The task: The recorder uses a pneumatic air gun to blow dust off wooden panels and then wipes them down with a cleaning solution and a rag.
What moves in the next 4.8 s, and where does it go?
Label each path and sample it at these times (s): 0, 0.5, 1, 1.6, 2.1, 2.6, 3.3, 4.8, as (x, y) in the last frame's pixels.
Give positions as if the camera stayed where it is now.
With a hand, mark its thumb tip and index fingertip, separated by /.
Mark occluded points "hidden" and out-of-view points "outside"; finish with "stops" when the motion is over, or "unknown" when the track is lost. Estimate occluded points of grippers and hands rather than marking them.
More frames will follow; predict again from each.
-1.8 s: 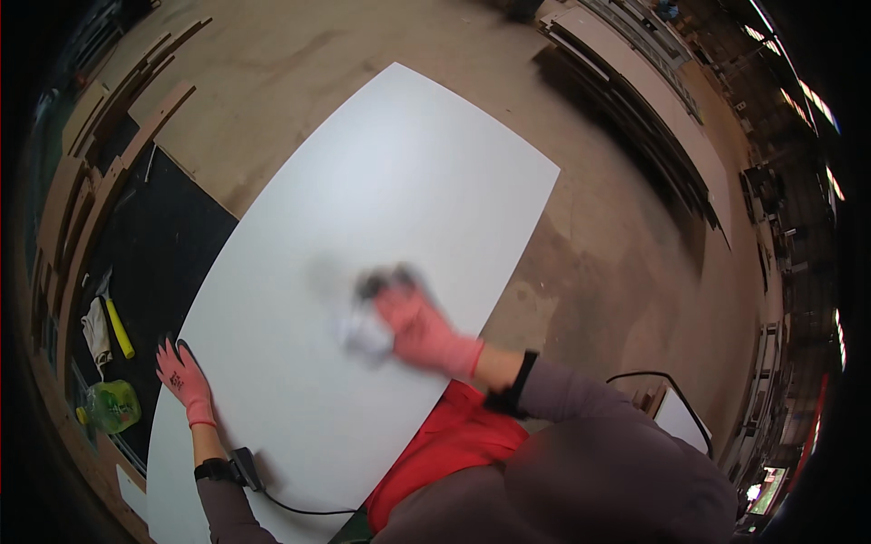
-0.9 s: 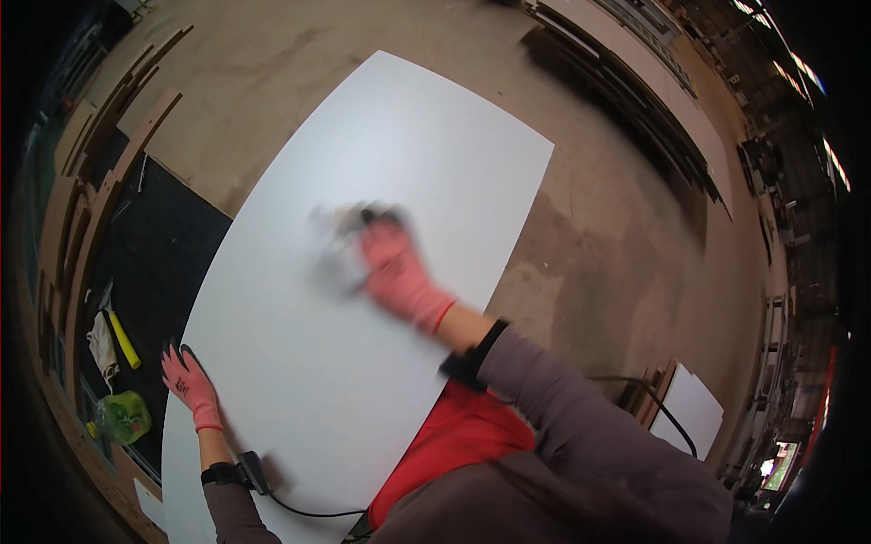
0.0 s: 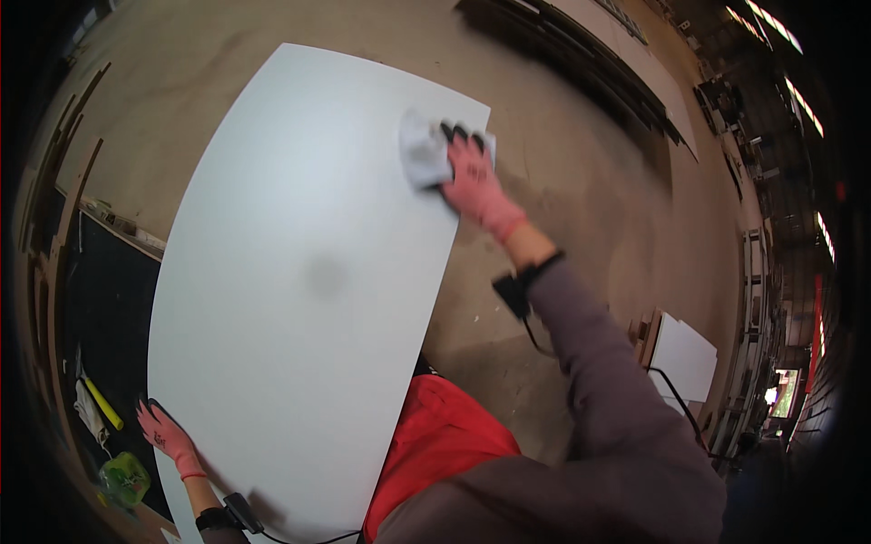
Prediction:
white cleaning rag: (430, 151) (381, 464) (448, 152) (401, 290) (410, 238) (411, 274) (368, 102) (173, 491)
left hand: (152, 405)/(139, 400) (150, 399)/(137, 395) (195, 477)/(175, 470) (206, 489)/(184, 485) (204, 491)/(181, 485) (201, 499)/(182, 491) (208, 491)/(187, 486) outside
right hand: (427, 185)/(437, 144) (402, 473)/(384, 458) (435, 201)/(459, 167) (414, 313)/(411, 274) (422, 262)/(426, 224) (405, 297)/(405, 249) (349, 135)/(374, 100) (184, 496)/(163, 480)

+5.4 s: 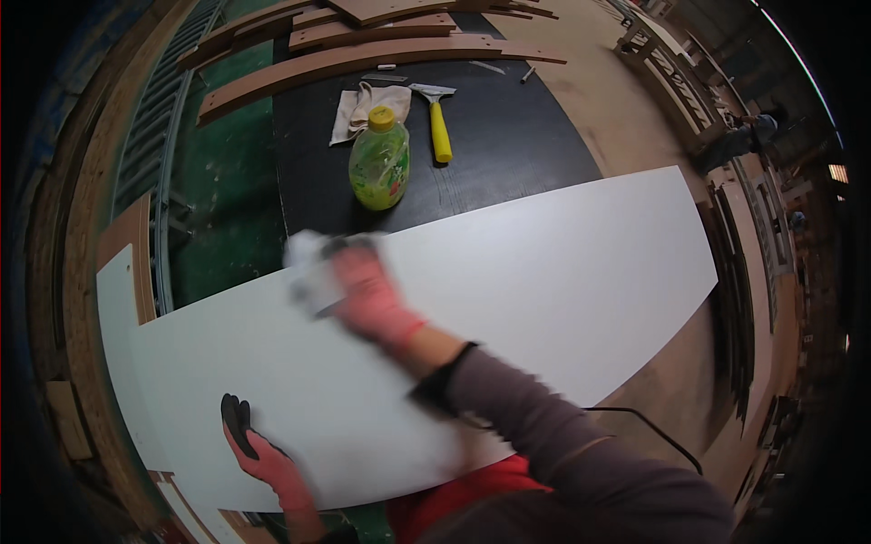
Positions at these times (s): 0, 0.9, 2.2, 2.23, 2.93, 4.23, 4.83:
white cleaning rag: (317, 271) (362, 246) (145, 377) (142, 370) (142, 367) (207, 498) (464, 410)
left hand: (248, 434)/(223, 409) (182, 492)/(176, 487) (186, 482)/(192, 464) (188, 481)/(193, 464) (188, 482)/(201, 467) (215, 505)/(213, 491) (210, 498)/(200, 486)
right hand: (314, 305)/(319, 267) (373, 276)/(377, 241) (157, 388)/(142, 362) (154, 379)/(139, 354) (151, 375)/(141, 352) (225, 510)/(210, 498) (473, 431)/(482, 405)

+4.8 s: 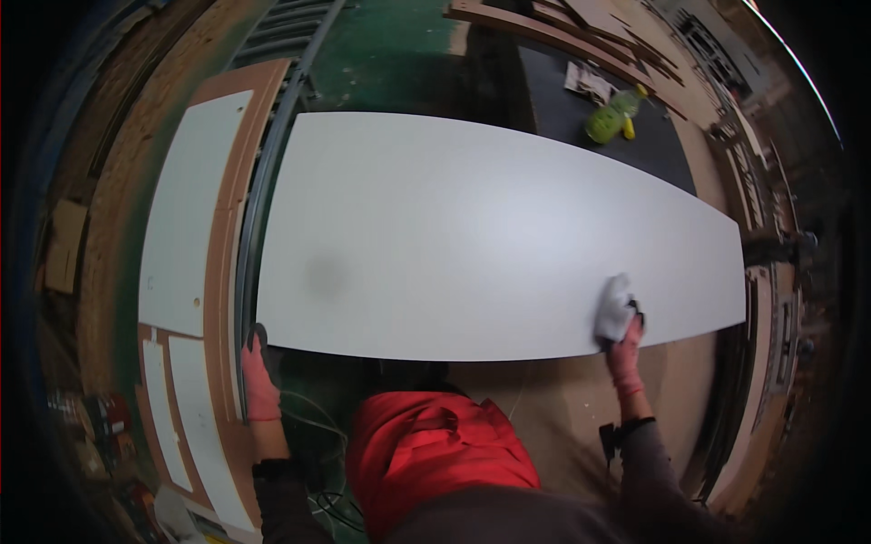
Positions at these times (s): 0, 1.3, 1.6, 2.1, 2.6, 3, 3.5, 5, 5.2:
white cleaning rag: (615, 307) (352, 351) (308, 348) (349, 364) (528, 328) (312, 253) (520, 278) (596, 319) (635, 329)
left hand: (277, 337)/(269, 319) (263, 333)/(292, 326) (282, 355)/(269, 325) (263, 335)/(282, 325) (266, 318)/(286, 314) (268, 331)/(278, 319) (241, 330)/(260, 333) (269, 266)/(287, 267) (270, 263)/(289, 264)
right hand: (615, 329)/(631, 305) (370, 379)/(351, 349) (326, 375)/(312, 352) (372, 394)/(357, 370) (511, 348)/(517, 331) (316, 276)/(325, 249) (505, 300)/(538, 282) (576, 328)/(607, 321) (612, 331)/(636, 329)

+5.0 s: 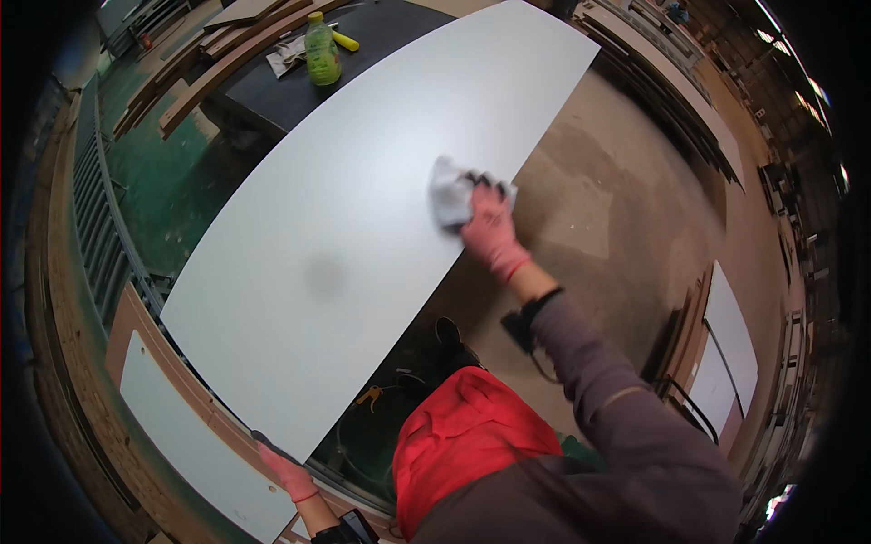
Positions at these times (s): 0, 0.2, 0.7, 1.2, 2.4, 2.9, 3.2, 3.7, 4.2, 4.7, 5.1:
white cleaning rag: (459, 194) (498, 161) (436, 250) (464, 213) (436, 282) (551, 102) (464, 243) (490, 205) (463, 241) (517, 93) (294, 355)
left hand: (257, 434)/(267, 420) (255, 431)/(266, 417) (263, 429)/(264, 418) (264, 425)/(264, 418) (246, 439)/(244, 436) (256, 436)/(252, 434) (259, 428)/(253, 429) (257, 452)/(249, 452) (248, 431)/(244, 432) (243, 422)/(249, 416) (239, 434)/(243, 426)
right hand: (455, 217)/(468, 185) (485, 184)/(500, 159) (439, 273)/(444, 251) (464, 248)/(470, 220) (463, 294)/(450, 279) (546, 118)/(552, 103) (482, 260)/(471, 242) (501, 222)/(496, 196) (481, 269)/(471, 241) (506, 105)/(520, 95) (293, 361)/(280, 356)

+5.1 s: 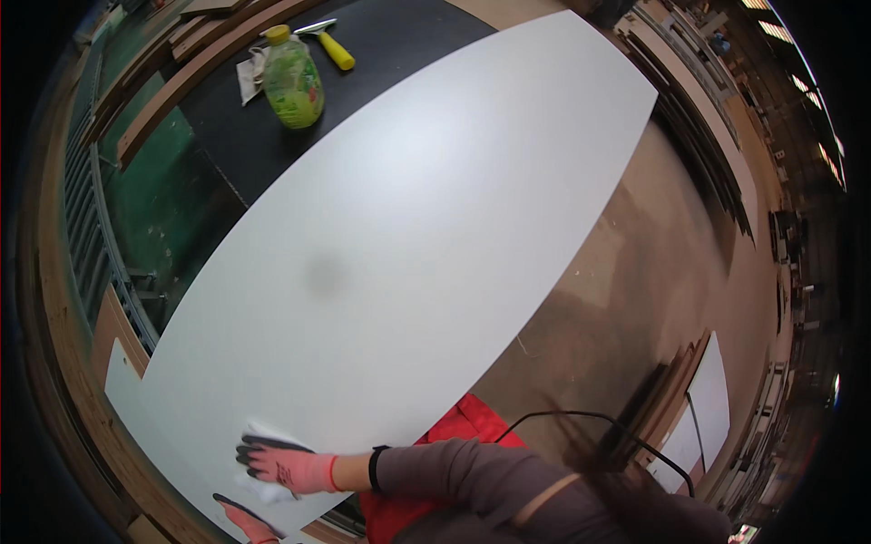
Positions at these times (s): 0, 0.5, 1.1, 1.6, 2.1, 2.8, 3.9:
white cleaning rag: (269, 462) (430, 107) (208, 320) (409, 85) (456, 72) (422, 91) (477, 50)
green plastic bottle with yellow cap: (291, 80) (291, 80) (291, 80) (291, 80) (284, 87) (347, 53) (273, 80)
left hand: (221, 492)/(223, 480) (221, 497)/(233, 485) (206, 501)/(210, 488) (160, 389)/(152, 372) (286, 107)/(245, 108) (347, 94)/(360, 66) (246, 136)/(206, 137)
right hand: (269, 470)/(256, 462) (420, 128)/(442, 109) (226, 334)/(213, 300) (425, 96)/(429, 74) (477, 61)/(457, 60) (442, 72)/(409, 76) (478, 62)/(486, 48)

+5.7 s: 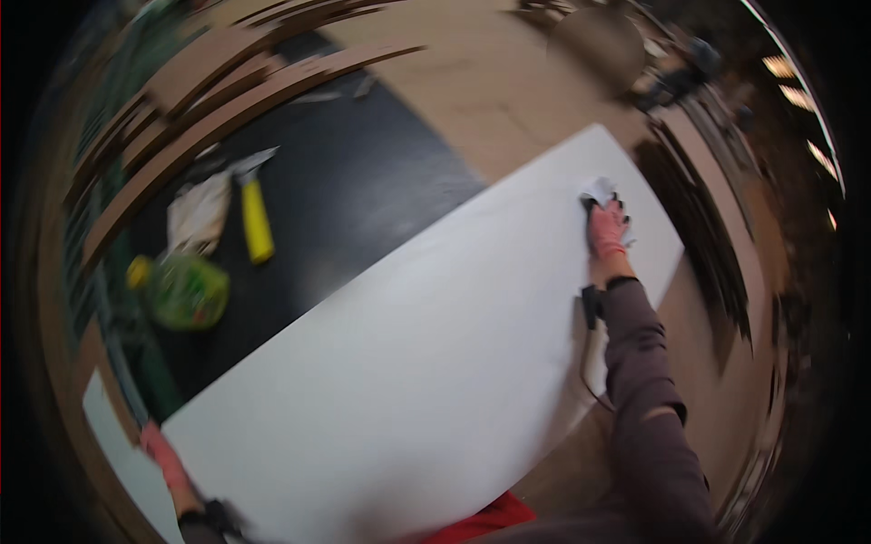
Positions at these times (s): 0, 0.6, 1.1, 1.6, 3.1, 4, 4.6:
white cleaning rag: (599, 199) (241, 376) (142, 449) outside (519, 404) (483, 397) (518, 406)
left hand: (158, 418)/(164, 421) (158, 491)/(154, 481) outside outside (347, 462)/(329, 440) (364, 433)/(337, 410) (391, 382)/(367, 360)
right hand: (604, 206)/(618, 199) (255, 403)/(239, 369) (153, 461)/(139, 443) outside (514, 419)/(521, 384) (485, 427)/(475, 391) (515, 434)/(497, 402)

